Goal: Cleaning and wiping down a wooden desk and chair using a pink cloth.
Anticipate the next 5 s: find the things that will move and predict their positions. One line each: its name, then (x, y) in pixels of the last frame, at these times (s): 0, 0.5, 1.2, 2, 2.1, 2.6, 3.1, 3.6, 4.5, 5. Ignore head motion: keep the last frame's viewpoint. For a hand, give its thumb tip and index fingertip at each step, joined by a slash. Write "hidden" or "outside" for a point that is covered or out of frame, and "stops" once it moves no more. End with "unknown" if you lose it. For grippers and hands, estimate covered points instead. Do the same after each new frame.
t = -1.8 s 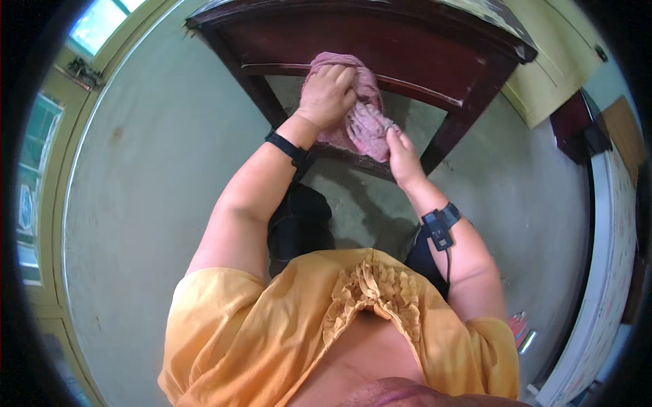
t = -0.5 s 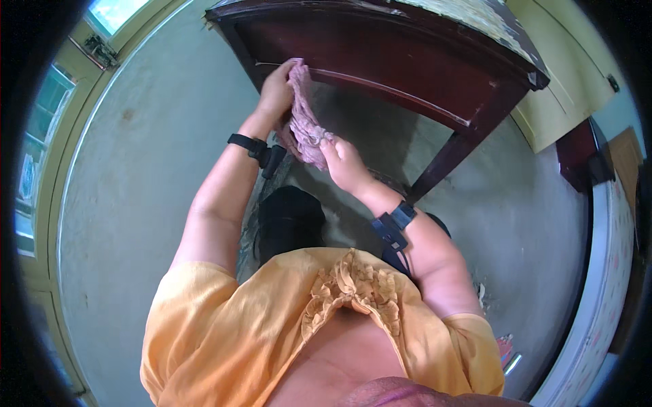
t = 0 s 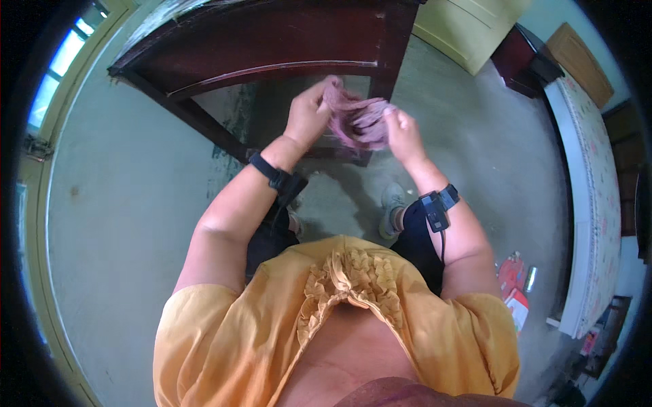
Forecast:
pink cloth: (359, 120) (378, 88) (363, 127) (363, 122) (370, 138) (372, 109) (375, 113) (360, 144) (354, 149) (353, 161)
left hand: (333, 94)/(334, 85) (369, 105)/(376, 89) (369, 139)/(372, 124) (349, 99)/(365, 102) (356, 109)/(371, 115) (356, 90)/(374, 86) (360, 99)/(369, 102) (353, 119)/(367, 123) (348, 128)/(361, 132) (348, 143)/(356, 146)
right hand: (385, 110)/(380, 118) (375, 63)/(407, 49) (369, 124)/(384, 118) (389, 104)/(372, 97) (386, 115)/(370, 110) (395, 90)/(374, 89) (391, 99)/(382, 104) (383, 136)/(369, 132) (369, 139)/(348, 142) (372, 150)/(352, 149)

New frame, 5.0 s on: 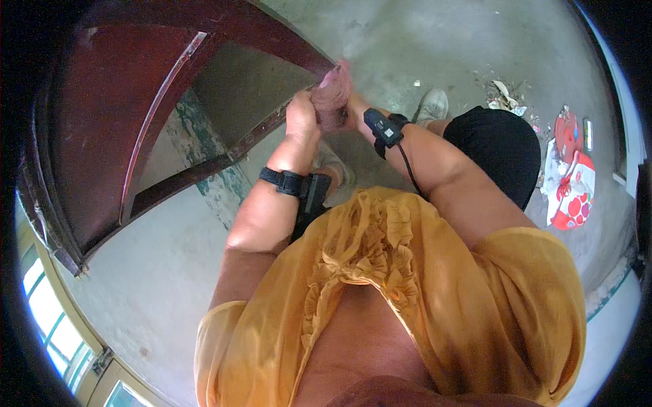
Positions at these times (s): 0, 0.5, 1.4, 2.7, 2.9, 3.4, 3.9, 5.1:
pink cloth: (331, 97) (307, 71) (332, 90) (345, 68) (337, 85) (346, 91) (348, 94) (318, 149)
left hand: (310, 87)/(321, 85) (272, 66)/(291, 55) (322, 81)/(335, 74) (304, 86)/(314, 83) (314, 82)/(325, 79) (354, 98)/(354, 88) (348, 111)/(351, 108) (273, 168)/(294, 155)
right hand: (348, 67)/(324, 78) (338, 42)/(314, 44) (342, 67)/(332, 74) (362, 32)/(352, 36) (343, 49)/(336, 48) (341, 64)/(338, 68) (333, 95)/(338, 94) (297, 146)/(293, 152)

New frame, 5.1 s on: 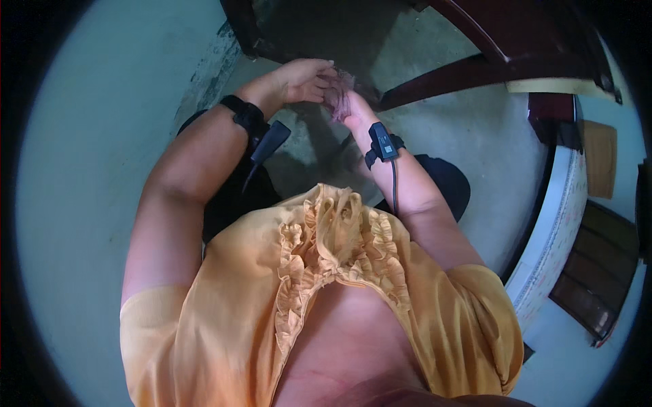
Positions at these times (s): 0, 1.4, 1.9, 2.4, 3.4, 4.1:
pink cloth: (340, 94) (287, 43) (310, 46) (380, 88) (337, 76) outside
left hand: (331, 63)/(335, 77) outside (314, 57)/(312, 50) (367, 100)/(373, 79) (322, 61)/(319, 65) outside
right hand: (337, 76)/(325, 77) (280, 54)/(292, 38) (312, 64)/(313, 41) (388, 102)/(392, 82) (356, 105)/(350, 72) outside

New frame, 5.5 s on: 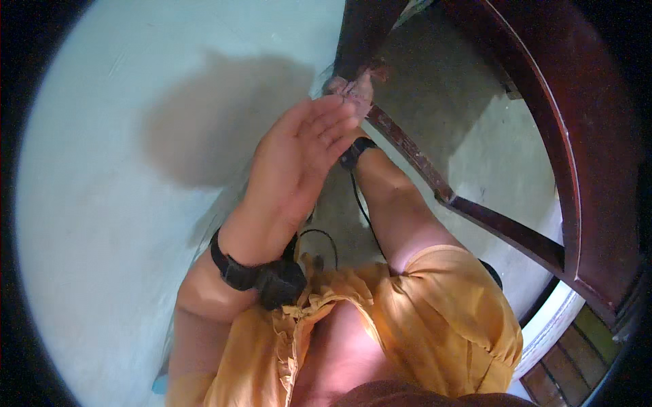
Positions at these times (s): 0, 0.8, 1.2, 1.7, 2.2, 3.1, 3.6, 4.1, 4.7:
pink cloth: (356, 90) (361, 96) (389, 82) (390, 36) outside outside outside (474, 140) (480, 204)
left hand: (302, 96)/(337, 100) (323, 96)/(361, 102) (350, 99)/(377, 105) (349, 74)/(373, 75) (369, 66)/(389, 75) (372, 74)/(386, 81) (373, 77)/(386, 84) (458, 147)/(477, 116) (440, 69)/(449, 49)
right hand: (344, 84)/(368, 72) (352, 92)/(367, 84) (355, 88)/(362, 87) (384, 45)/(384, 39) (407, 11)/outside (408, 11)/outside outside (483, 151)/(481, 114) (572, 252)/(564, 226)

